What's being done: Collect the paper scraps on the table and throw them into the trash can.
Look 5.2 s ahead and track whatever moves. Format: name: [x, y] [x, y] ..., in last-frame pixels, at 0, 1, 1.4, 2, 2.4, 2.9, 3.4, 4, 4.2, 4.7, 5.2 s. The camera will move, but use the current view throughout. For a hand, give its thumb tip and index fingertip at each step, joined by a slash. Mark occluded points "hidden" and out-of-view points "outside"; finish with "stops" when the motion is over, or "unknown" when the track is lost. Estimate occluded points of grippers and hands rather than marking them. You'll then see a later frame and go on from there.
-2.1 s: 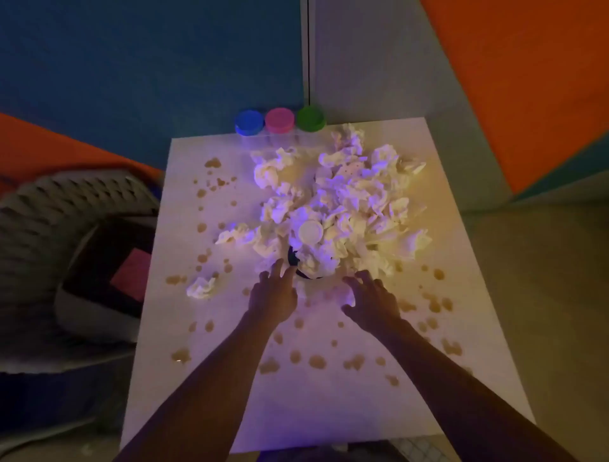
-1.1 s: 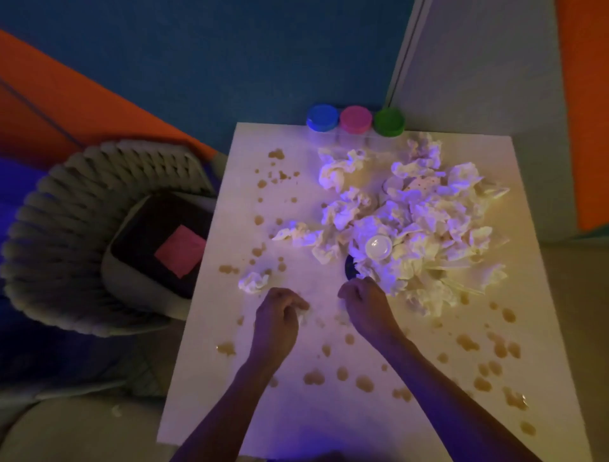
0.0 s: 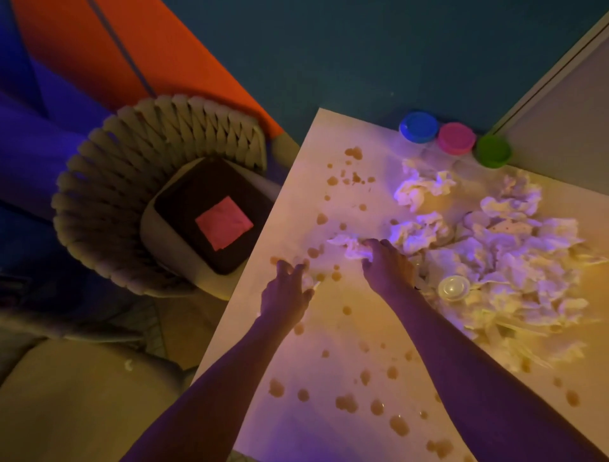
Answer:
crumpled white paper wad: [305, 277] [393, 268] [398, 268] [406, 319] [442, 317] [443, 318] [455, 339] [442, 349] [439, 353] [475, 352] [546, 348]
bunch of crumpled white tissues: [354, 247] [455, 335] [485, 354] [465, 319] [488, 341] [536, 384] [505, 360] [479, 356] [492, 360] [551, 380] [591, 401]
small round white plastic cup: [453, 288] [453, 288] [453, 288] [453, 288] [453, 288] [432, 279] [429, 296] [416, 298] stops
left hand: [311, 288]/[304, 266] [399, 280]/[395, 259] [396, 276]/[390, 270] [408, 320]/[400, 324] [442, 333]/[447, 308] [444, 332]/[432, 310] [459, 345]/[442, 343] [440, 355]/[449, 340] [450, 347]/[440, 357] [466, 355]/[469, 351] [549, 359]/[549, 355]
right hand: [367, 261]/[364, 242] [461, 328]/[474, 332] [498, 344]/[497, 345] [457, 329]/[476, 308] [481, 338]/[491, 332] [542, 391]/[543, 361] [505, 363]/[518, 332] [484, 360]/[488, 349] [492, 363]/[501, 344] [553, 374]/[556, 393] outside/[608, 372]

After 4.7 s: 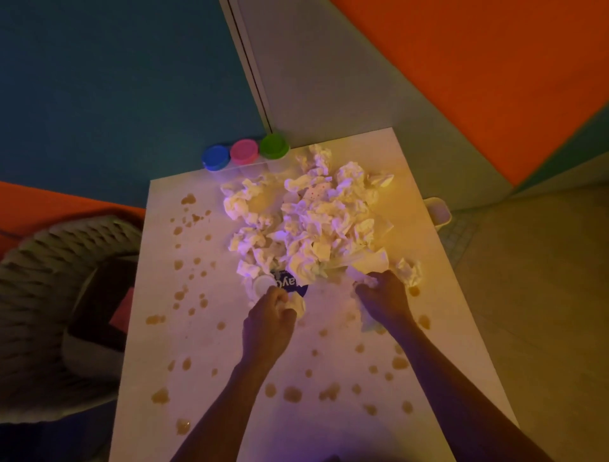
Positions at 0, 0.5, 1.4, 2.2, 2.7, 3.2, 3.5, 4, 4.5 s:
crumpled white paper wad: [294, 304] [328, 272] hidden [335, 260] [338, 261] [340, 262] [342, 262] [300, 287] [250, 316]
bunch of crumpled white tissues: [366, 291] [406, 288] [406, 282] [365, 238] [378, 256] [405, 280] [397, 274] [358, 309] [305, 337]
left hand: [287, 310]/[285, 306] [335, 279]/[330, 276] [343, 231]/[341, 219] [333, 263]/[339, 251] [352, 262]/[343, 244] [350, 257]/[346, 247] [351, 262]/[343, 259] [319, 283]/[319, 287] [266, 312]/[262, 316]
right hand: [358, 286]/[366, 298] [407, 271]/[403, 260] [406, 277]/[407, 270] [357, 239]/[365, 220] [367, 240]/[375, 237] [397, 257]/[393, 254] [388, 248]/[379, 239] [325, 278]/[324, 287] [281, 320]/[275, 313]

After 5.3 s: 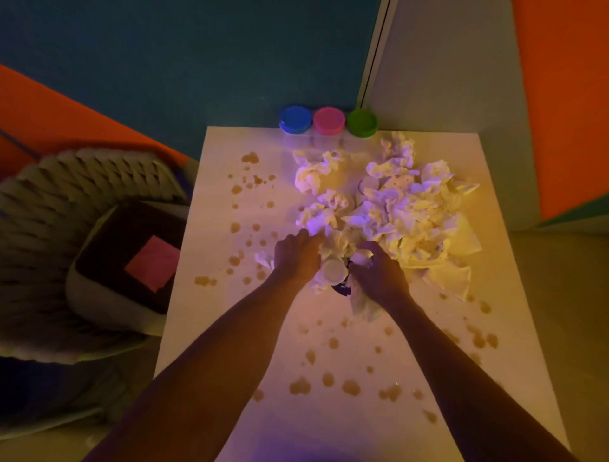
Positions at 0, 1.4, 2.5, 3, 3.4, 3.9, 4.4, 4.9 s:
crumpled white paper wad: [266, 261] [255, 286] [366, 328] [405, 282] [420, 223] [417, 210] [415, 213] [374, 194]
bunch of crumpled white tissues: [362, 293] [377, 288] [463, 386] [502, 371] [493, 317] [472, 264] [463, 240] [411, 206]
left hand: [315, 251]/[321, 236] [311, 283]/[307, 263] [372, 326]/[369, 316] [414, 286]/[403, 276] [413, 226]/[424, 206] [413, 215]/[414, 208] [416, 214]/[411, 209] [390, 199]/[379, 199]
right hand: [351, 265]/[357, 248] [369, 258]/[373, 245] [454, 359]/[457, 363] [494, 342]/[484, 351] [492, 268]/[475, 276] [464, 225]/[461, 202] [445, 207]/[441, 183] [411, 219]/[402, 178]

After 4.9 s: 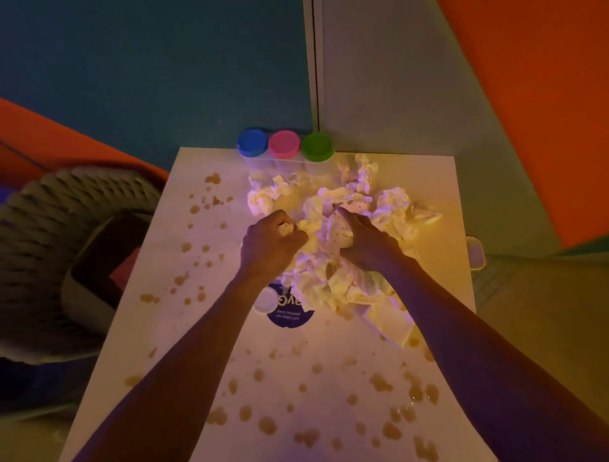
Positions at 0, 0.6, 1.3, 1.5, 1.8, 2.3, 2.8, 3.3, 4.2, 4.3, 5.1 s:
crumpled white paper wad: [286, 229] [253, 261] [262, 267] [255, 266] [299, 295] [330, 341] [355, 340] [420, 381] [490, 408] [493, 404] outside
bunch of crumpled white tissues: [346, 238] [348, 235] [366, 261] [361, 278] [375, 338] [385, 374] [412, 407] outside outside outside outside
left hand: [302, 234]/[293, 234] [259, 260]/[270, 255] [279, 268]/[272, 267] [272, 270]/[269, 263] [316, 315]/[315, 268] [344, 367]/[355, 318] [379, 362]/[384, 341] [456, 398]/[435, 363] [509, 417]/[496, 389] [516, 416]/[501, 383] outside
right hand: [344, 252]/[339, 208] [338, 244]/[356, 209] [355, 240]/[365, 242] [354, 252]/[360, 259] [351, 296]/[353, 300] [376, 321]/[390, 323] [397, 346]/[393, 321] [508, 418]/[484, 404] [566, 427]/[574, 448] [568, 420]/[567, 432] outside

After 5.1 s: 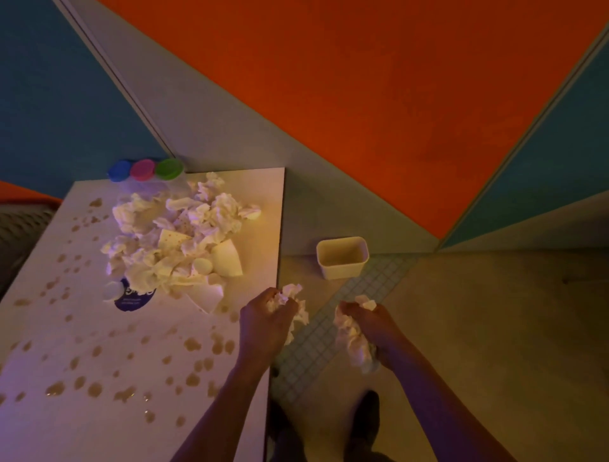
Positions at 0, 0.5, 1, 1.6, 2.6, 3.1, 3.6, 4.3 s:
crumpled white paper wad: [290, 302] [377, 227] [347, 148] [343, 151] [342, 233] [342, 243] [342, 236] [342, 236]
bunch of crumpled white tissues: [355, 334] [391, 301] [385, 245] [369, 230] [348, 250] [347, 254] [342, 265] [342, 265]
left hand: [291, 299]/[289, 305] [343, 255]/[339, 265] [345, 210]/[337, 222] [344, 208]/[336, 213] [343, 251]/[341, 252] [341, 261]/[340, 252] [345, 258]/[341, 255] [349, 223]/[342, 210]
right hand: [340, 305]/[343, 315] [372, 273]/[377, 282] [375, 232]/[376, 234] [361, 218]/[362, 222] [342, 247]/[346, 247] [335, 260]/[344, 255] [346, 250]/[350, 248] [356, 216]/[356, 207]

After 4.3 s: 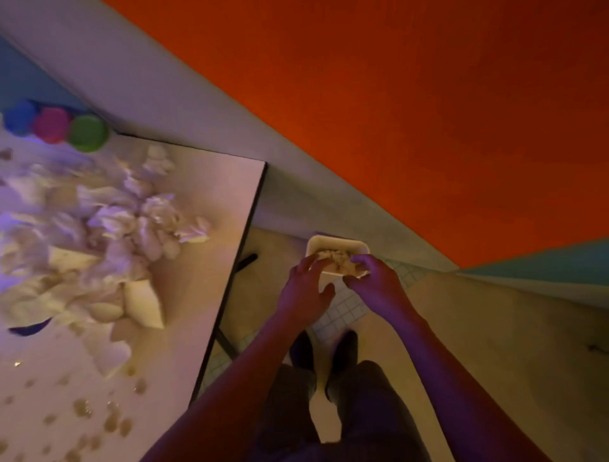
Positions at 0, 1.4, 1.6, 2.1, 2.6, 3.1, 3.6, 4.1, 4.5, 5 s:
twisted white paper scraps: [193, 231] [193, 231] [195, 234] [202, 228] [205, 209] [167, 205] [170, 206] [186, 215] [176, 249] [168, 252]
small crumpled paper scrap: hidden [46, 295] [46, 295] [90, 274] [63, 263] outside [28, 265] [106, 258] [81, 249] [57, 253]
left hand: [331, 286]/[328, 259] [91, 318]/[73, 290] [76, 311]/[63, 280] [101, 284]/[93, 261] [65, 272]/[65, 255] [16, 277]/[21, 289] [44, 280]/[44, 257] [119, 254]/[94, 266] [97, 259]/[77, 256] [80, 268]/[66, 246]
right hand: [344, 279]/[349, 261] [169, 265]/[169, 238] [178, 254]/[178, 227] [185, 242]/[185, 218] [190, 214]/[179, 215] [148, 216]/[151, 189] [156, 211]/[157, 189] [167, 202]/[174, 202] [132, 224]/[157, 232] [133, 238]/[143, 233]

